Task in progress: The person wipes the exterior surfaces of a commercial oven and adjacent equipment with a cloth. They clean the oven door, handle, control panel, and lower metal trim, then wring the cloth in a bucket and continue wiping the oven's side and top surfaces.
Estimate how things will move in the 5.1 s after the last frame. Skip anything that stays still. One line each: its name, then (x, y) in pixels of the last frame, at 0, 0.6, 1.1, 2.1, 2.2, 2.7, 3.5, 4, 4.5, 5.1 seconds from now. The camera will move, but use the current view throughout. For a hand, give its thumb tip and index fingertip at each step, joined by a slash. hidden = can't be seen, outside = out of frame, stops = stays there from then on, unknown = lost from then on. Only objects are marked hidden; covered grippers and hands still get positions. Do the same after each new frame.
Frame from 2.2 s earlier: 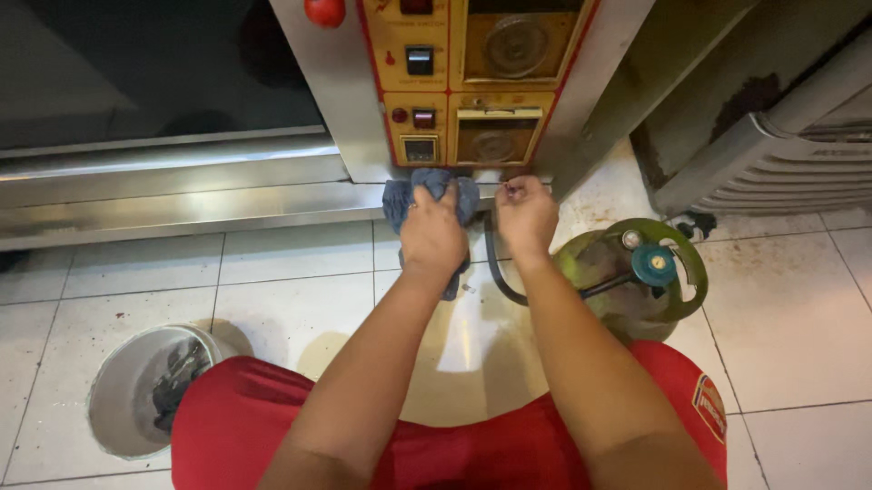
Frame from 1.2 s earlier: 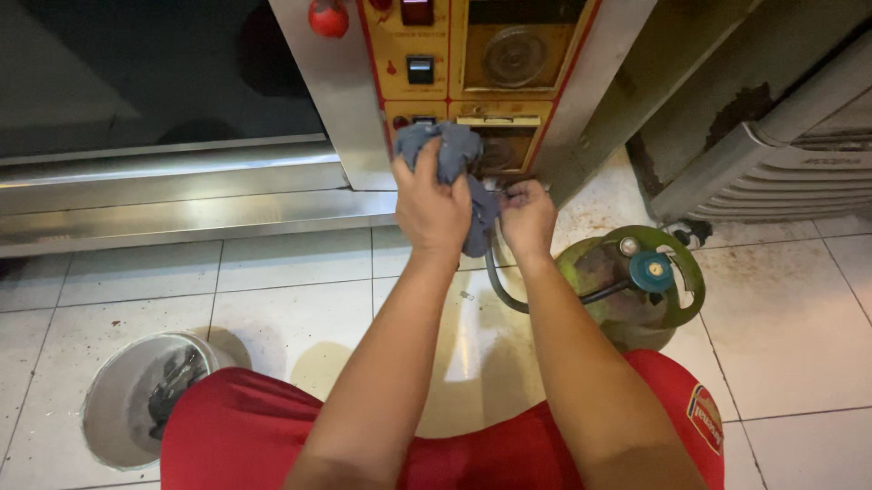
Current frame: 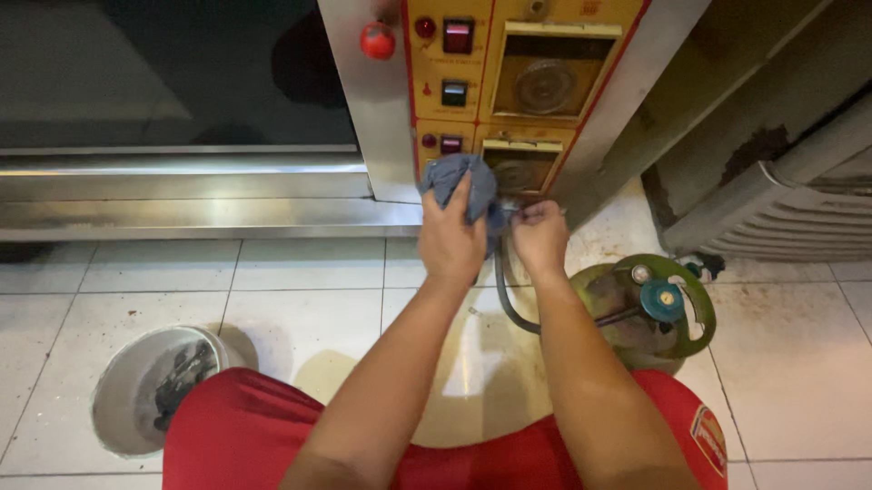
blue-gray cloth: (461, 188) (455, 200) (460, 213) (455, 218) (458, 222) (462, 218) (466, 217) (460, 216) (438, 214) (447, 217)
left hand: (481, 211)/(466, 168) (457, 210)/(444, 181) (456, 179)/(428, 180) (437, 163)/(421, 174) (436, 161)/(426, 176) (440, 169)/(428, 176) (449, 169)/(420, 183) (438, 170)/(420, 184) (404, 170)/(391, 181) (417, 167)/(420, 173)

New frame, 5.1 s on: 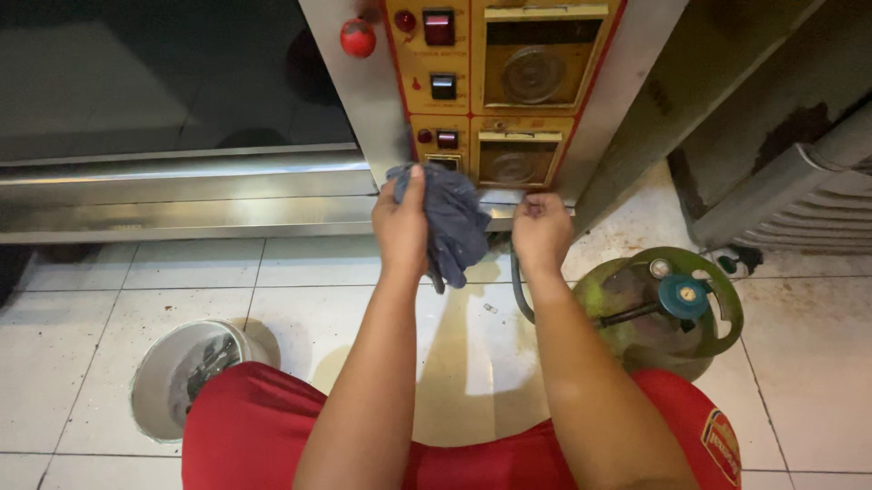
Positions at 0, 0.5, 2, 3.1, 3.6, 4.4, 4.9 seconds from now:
blue-gray cloth: (448, 218) (457, 195) (417, 173) (435, 191) (423, 186) (420, 266) (415, 233)
left hand: (416, 168)/(420, 174) (458, 158)/(437, 152) (426, 199)/(441, 162) (425, 197)/(427, 146) (422, 198)/(442, 147) (421, 219)/(413, 203) (347, 235)/(346, 221)
right hand: (524, 203)/(529, 200) (525, 202)/(529, 201) (499, 200)/(502, 199) (495, 200)/(497, 201) (494, 199)/(495, 202) (425, 244)/(421, 198) (411, 242)/(413, 208)

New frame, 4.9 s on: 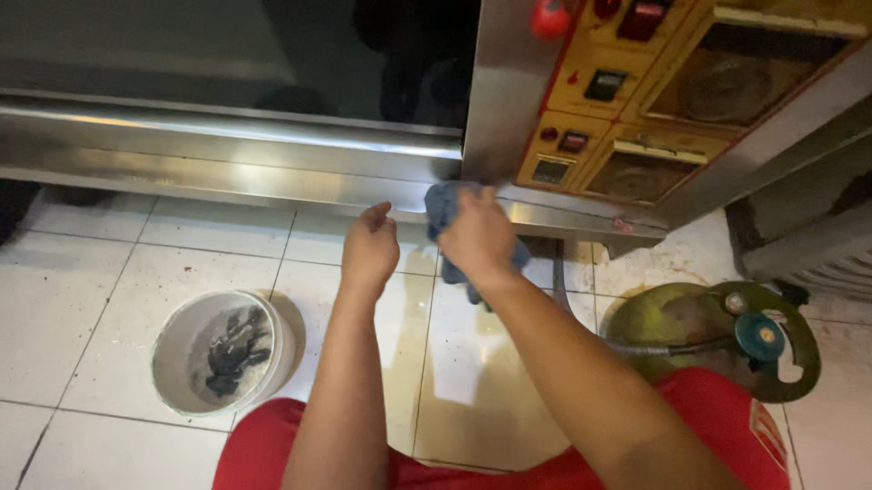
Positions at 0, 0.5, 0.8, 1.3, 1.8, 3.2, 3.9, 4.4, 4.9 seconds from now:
blue-gray cloth: (461, 225) (451, 212) (424, 201) (440, 246) (459, 269) (468, 238) (812, 219) hidden hidden
left hand: (389, 219)/(387, 204) (402, 204)/(392, 189) (419, 195)/(411, 166) (406, 200)/(400, 182) (414, 235)/(413, 214) (442, 248)/(423, 206) (375, 426)/(306, 340) unknown
right hand: (456, 234)/(462, 198) (457, 226)/(476, 177) (423, 208)/(448, 157) (428, 209)/(444, 193) (456, 255)/(455, 240) (491, 220)/(464, 214) unknown

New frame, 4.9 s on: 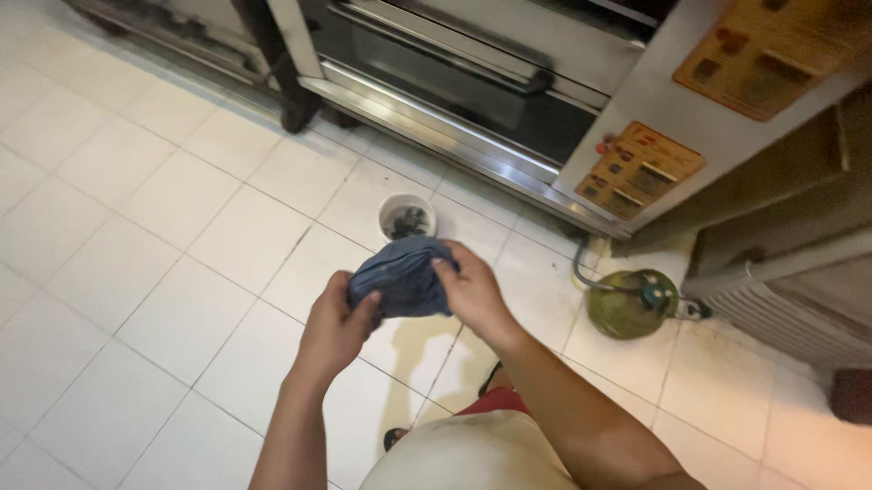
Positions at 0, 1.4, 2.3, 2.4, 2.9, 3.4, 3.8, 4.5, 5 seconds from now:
blue-gray cloth: (405, 279) outside outside outside outside hidden hidden hidden hidden
left hand: (375, 296)/(365, 294) outside outside outside outside outside outside outside (87, 235)/(122, 228)
right hand: (435, 259)/(430, 246) outside outside outside outside outside outside outside (94, 259)/(139, 259)

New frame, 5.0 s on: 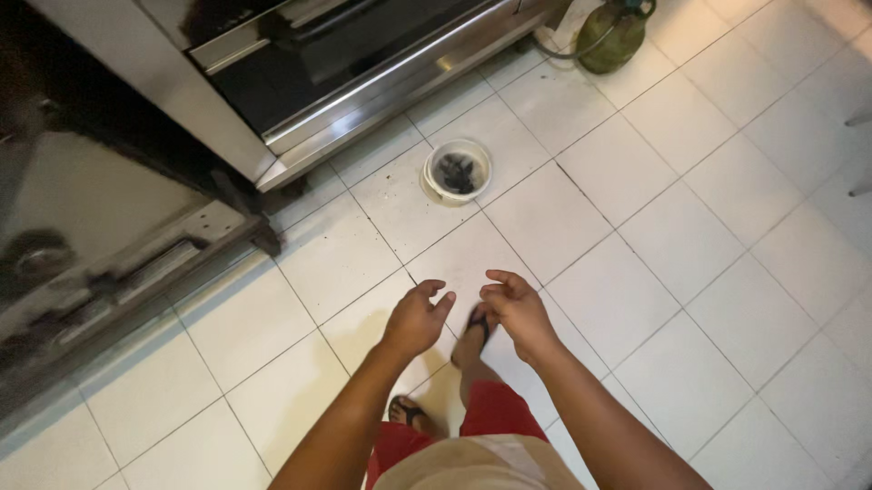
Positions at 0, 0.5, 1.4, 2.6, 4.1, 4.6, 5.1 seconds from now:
white plastic bucket: (458, 171) (458, 171) (496, 202) (332, 358) (70, 429) (193, 404) (209, 410)
black rag: (456, 171) (456, 171) (456, 171) (456, 171) (456, 171) (226, 381) (238, 395)
left hand: (454, 297)/(440, 284) (466, 218)/(457, 212) (464, 231)/(453, 229) (277, 383)/(266, 367) (96, 442)/(88, 440) (199, 408)/(194, 405) (214, 407)/(210, 401)
right hand: (483, 295)/(485, 270) (479, 218)/(490, 208) (507, 232)/(508, 229) (402, 353)/(404, 341) (138, 407)/(109, 378) (232, 385)/(236, 368) (224, 390)/(236, 382)

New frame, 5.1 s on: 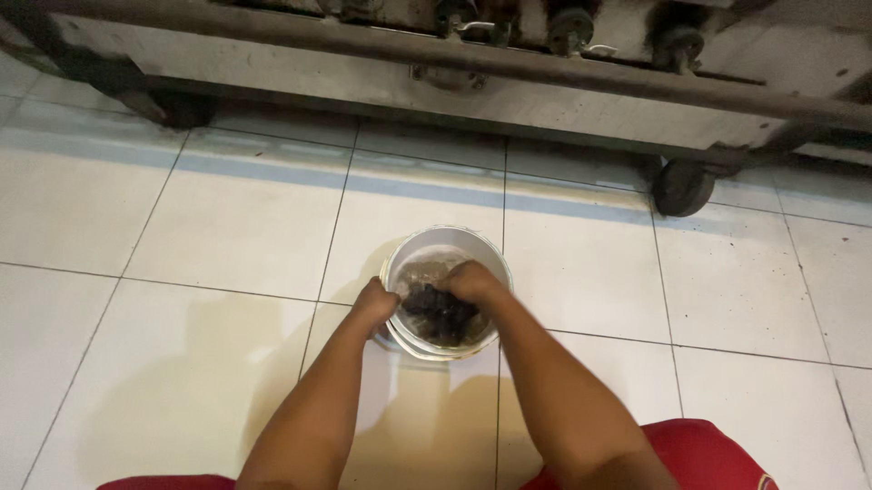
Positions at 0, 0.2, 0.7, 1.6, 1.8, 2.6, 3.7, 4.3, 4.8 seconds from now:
black rag: (439, 308) (445, 282) (460, 273) (447, 283) (444, 287) (465, 289) (448, 290) (466, 284) (459, 277)
left hand: (396, 297)/(387, 286) (416, 304)/(395, 244) (441, 275)/(452, 251) (446, 300)/(437, 267) (449, 296)/(440, 280) (457, 285)/(453, 245) (470, 302)/(467, 305) (463, 283)/(450, 267) (477, 301)/(476, 296)
right hand: (433, 285)/(446, 289) (437, 254)/(447, 262) (475, 233)/(472, 242) (444, 252)/(443, 251) (443, 256)/(444, 254) (458, 251)/(449, 259) (442, 267)/(442, 268) (458, 254)/(449, 265) (460, 255)/(457, 257)

